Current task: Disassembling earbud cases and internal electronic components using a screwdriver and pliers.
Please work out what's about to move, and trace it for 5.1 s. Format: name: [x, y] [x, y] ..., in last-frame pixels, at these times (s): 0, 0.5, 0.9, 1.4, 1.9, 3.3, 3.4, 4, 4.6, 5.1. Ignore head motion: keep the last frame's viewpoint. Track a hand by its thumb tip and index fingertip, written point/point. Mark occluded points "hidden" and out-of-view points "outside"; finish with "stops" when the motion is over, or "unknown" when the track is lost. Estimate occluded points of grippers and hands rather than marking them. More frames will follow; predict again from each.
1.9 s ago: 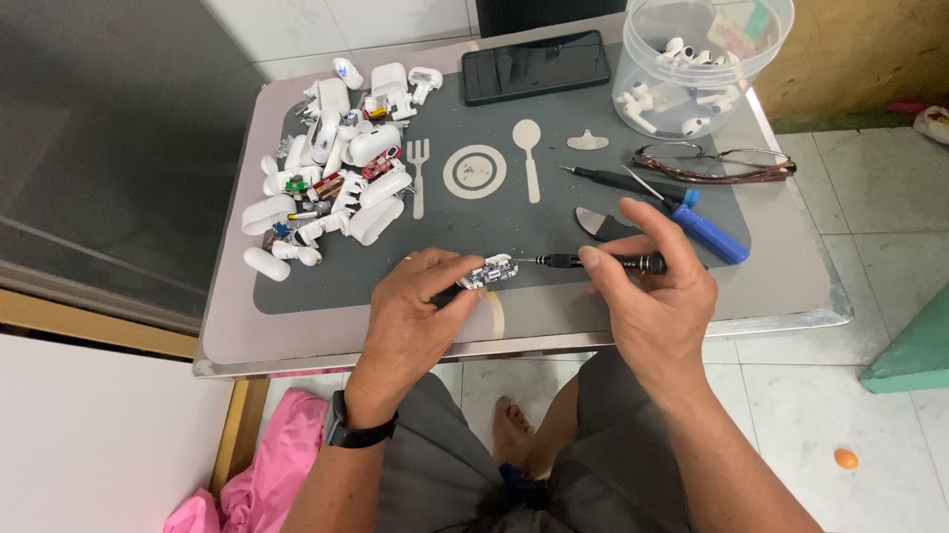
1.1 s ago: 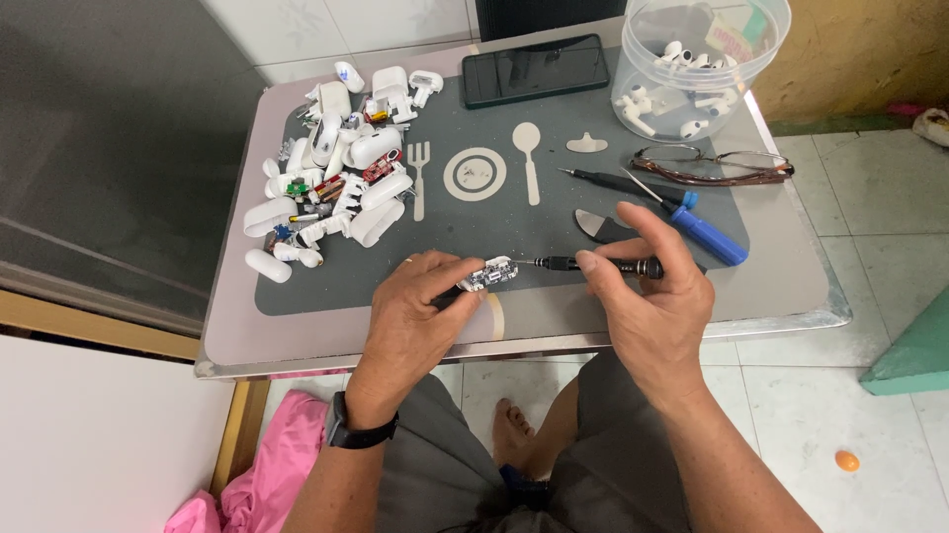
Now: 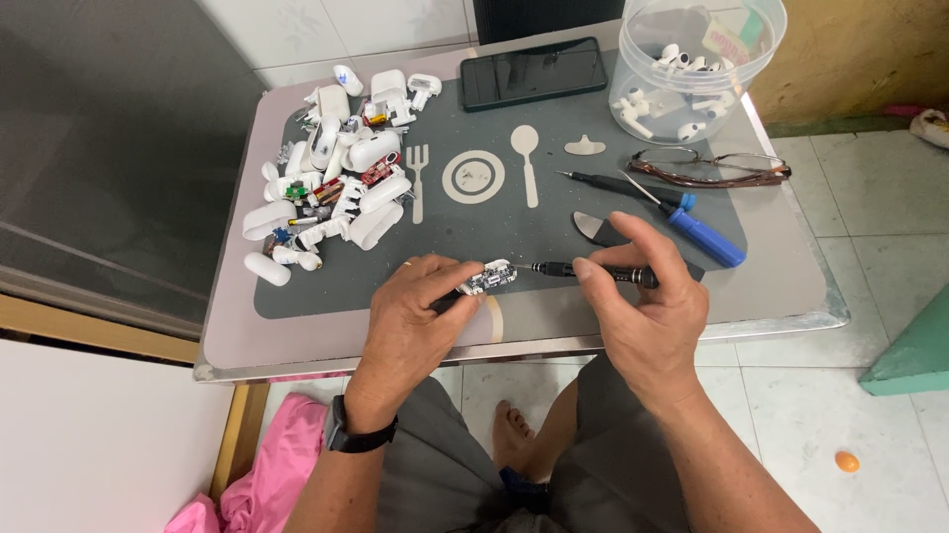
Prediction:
black precision screwdriver: [584, 271] [572, 256] [528, 232] [478, 215] [480, 210] [492, 207] stops
right hand: [583, 266]/[617, 218] [559, 251]/[552, 205] [513, 233]/[494, 202] [491, 212]/[455, 186] [484, 209]/[434, 166] [499, 220]/[436, 151] [465, 208]/[457, 160] [489, 201]/[442, 159] [481, 196]/[471, 169] [472, 208]/[448, 159]

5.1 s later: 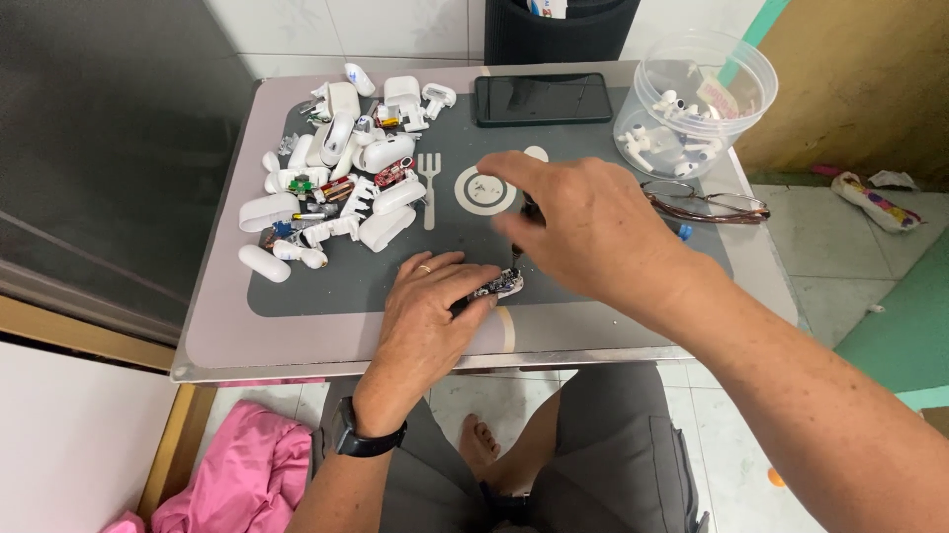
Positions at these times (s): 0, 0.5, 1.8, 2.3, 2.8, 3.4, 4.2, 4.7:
black precision screwdriver: [529, 213] [526, 218] [533, 222] [566, 212] [617, 249] [626, 255] [601, 277] [557, 287]
black circuit board assembly: [485, 292] [486, 291] [483, 292] [485, 288] [502, 283] [501, 279] [485, 285] [476, 296]
left hand: [488, 295]/[499, 274] [486, 296]/[499, 274] [485, 297]/[496, 273] [494, 299]/[495, 267] [508, 262]/[517, 262] [500, 229]/[500, 262] [496, 294]/[486, 265] [484, 304]/[486, 279]
right hand: [506, 217]/[484, 167] [532, 226]/[472, 170] [520, 220]/[484, 158] [558, 220]/[534, 143] [623, 247]/[655, 194] [635, 251]/[669, 201] [623, 260]/[660, 216] [569, 273]/[603, 220]

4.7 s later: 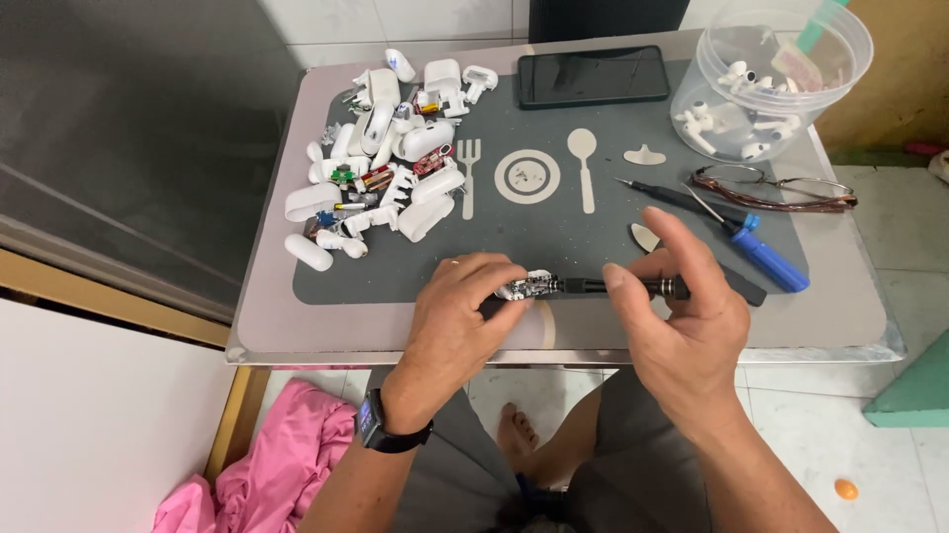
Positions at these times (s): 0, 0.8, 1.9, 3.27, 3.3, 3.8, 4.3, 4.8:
black precision screwdriver: [602, 286] [594, 286] hidden hidden hidden hidden [508, 242] [508, 243]
black circuit board assembly: [515, 292] [511, 292] [485, 304] [500, 302] stops
white earbud case inner frame: [526, 284] [528, 280] hidden [521, 300] stops
left hand: [524, 299]/[526, 275] [521, 295]/[527, 272] [529, 291]/[502, 315] [526, 305]/[513, 307] [525, 306]/[509, 307] [512, 304]/[489, 317] [521, 302]/[521, 289] [523, 302]/[524, 291]
right hand: [616, 271]/[656, 213] [607, 272]/[644, 218] [503, 266]/[436, 225] [500, 234]/[468, 206] [513, 230]/[471, 205] [504, 237]/[479, 213] [499, 236]/[459, 198] [503, 231]/[460, 200]

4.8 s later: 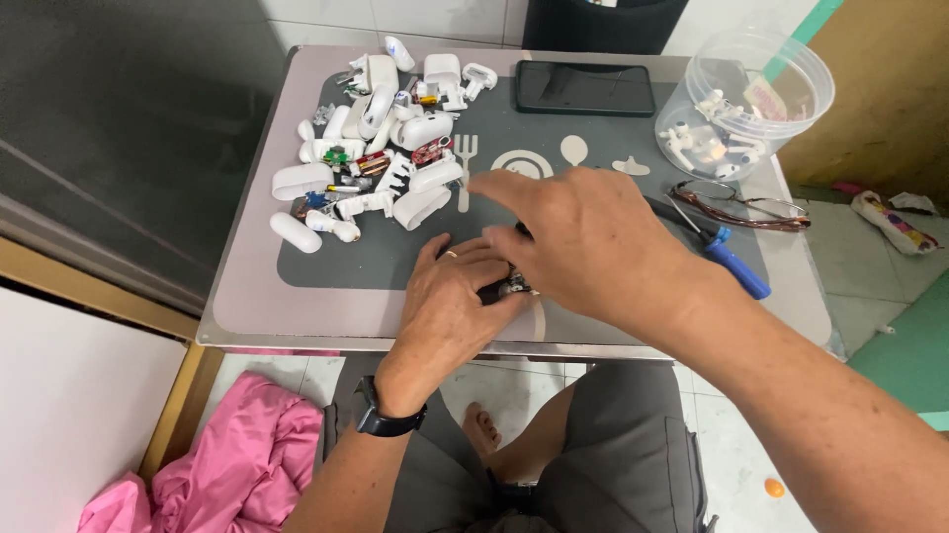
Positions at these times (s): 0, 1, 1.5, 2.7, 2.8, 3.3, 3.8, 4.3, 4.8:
black precision screwdriver: [523, 231] [518, 230] [525, 227] [523, 229] [525, 232] [528, 228] [522, 234] [534, 229] [628, 217]
black circuit board assembly: [506, 287] [504, 288] [502, 287] [502, 288] [502, 289] [501, 287] [497, 286] [500, 277] [509, 265]
left hand: [522, 292]/[522, 283] [518, 291]/[529, 270] [524, 295]/[518, 278] [522, 290]/[525, 274] [521, 292]/[518, 283] [522, 291]/[524, 274] [522, 286]/[519, 287] [519, 279]/[513, 277] [516, 272]/[511, 262]
right hand: [519, 219]/[479, 185] [537, 246]/[455, 185] [526, 225]/[472, 164] [528, 240]/[464, 174] [498, 226]/[482, 171] [498, 230]/[490, 159] [500, 232]/[481, 167] [542, 225]/[486, 164] [645, 217]/[659, 154]

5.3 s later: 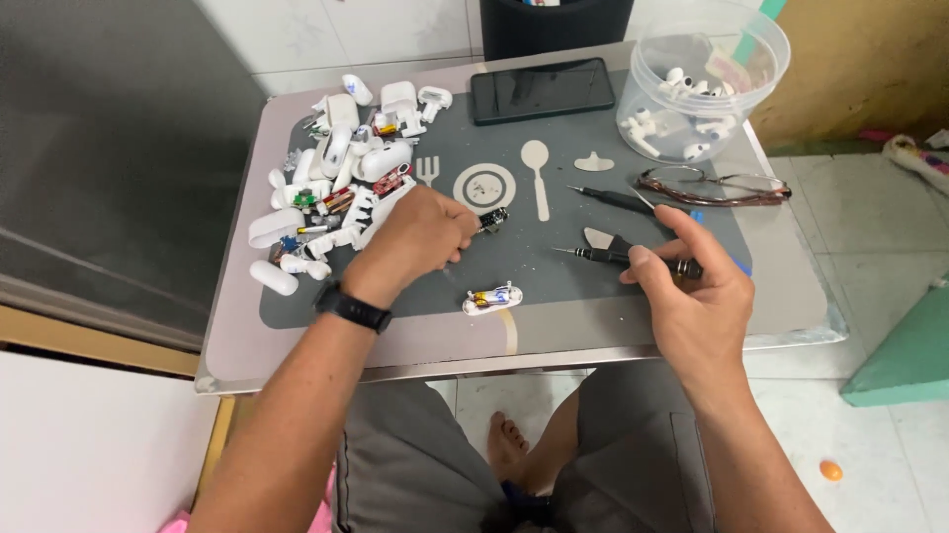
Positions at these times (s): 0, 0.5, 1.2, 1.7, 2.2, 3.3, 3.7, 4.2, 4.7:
black circuit board assembly: [486, 221] [483, 226] [501, 222] [472, 235] [487, 253] [478, 232] [489, 217] [488, 182] [486, 171]
left hand: [471, 230]/[477, 228] [468, 225]/[465, 238] [495, 219]/[507, 220] [471, 248]/[485, 226] [483, 261]/[495, 243] [477, 248]/[489, 228] [474, 221]/[483, 218] [477, 192]/[483, 179] [481, 187]/[482, 175]
right hand: [639, 255]/[658, 210] [641, 257]/[657, 212] [628, 265]/[644, 233] [631, 262]/[637, 239] [634, 264]/[641, 242] [637, 260]/[646, 237] stops

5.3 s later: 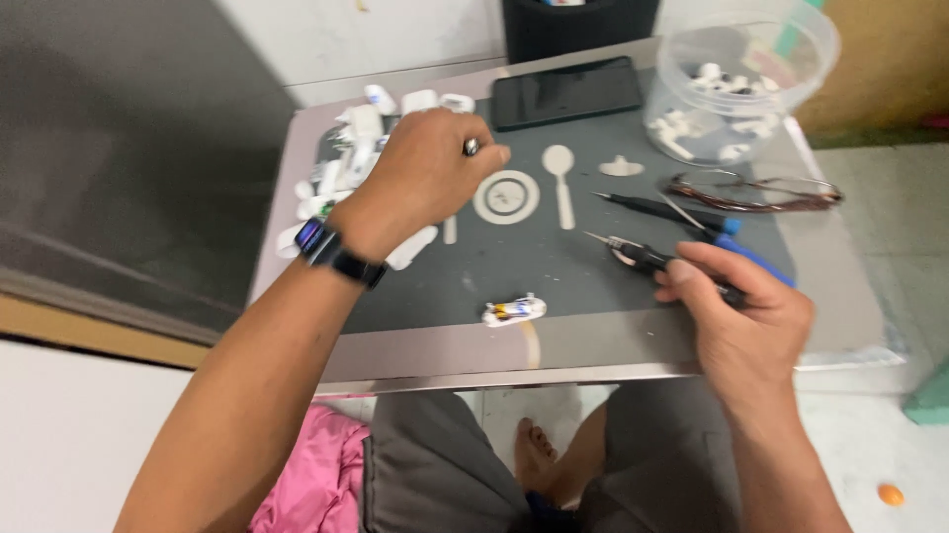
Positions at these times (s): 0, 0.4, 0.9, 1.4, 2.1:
black precision screwdriver: [660, 264] [663, 270] [656, 302] [637, 285] [617, 287]
black circuit board assembly: [470, 147] [363, 281] [373, 272] stops
small silver and yellow battery: [512, 308] [512, 308] [523, 310] [510, 303] [429, 277]
left hand: [497, 155]/[478, 181] [390, 277]/[387, 271] [513, 325]/[511, 299] [492, 309]/[506, 299] [409, 289]/[409, 268]
right hand: [684, 264]/[686, 252] [689, 265]/[686, 250] [642, 279]/[640, 250] [632, 275]/[648, 230] [615, 288]/[629, 260]

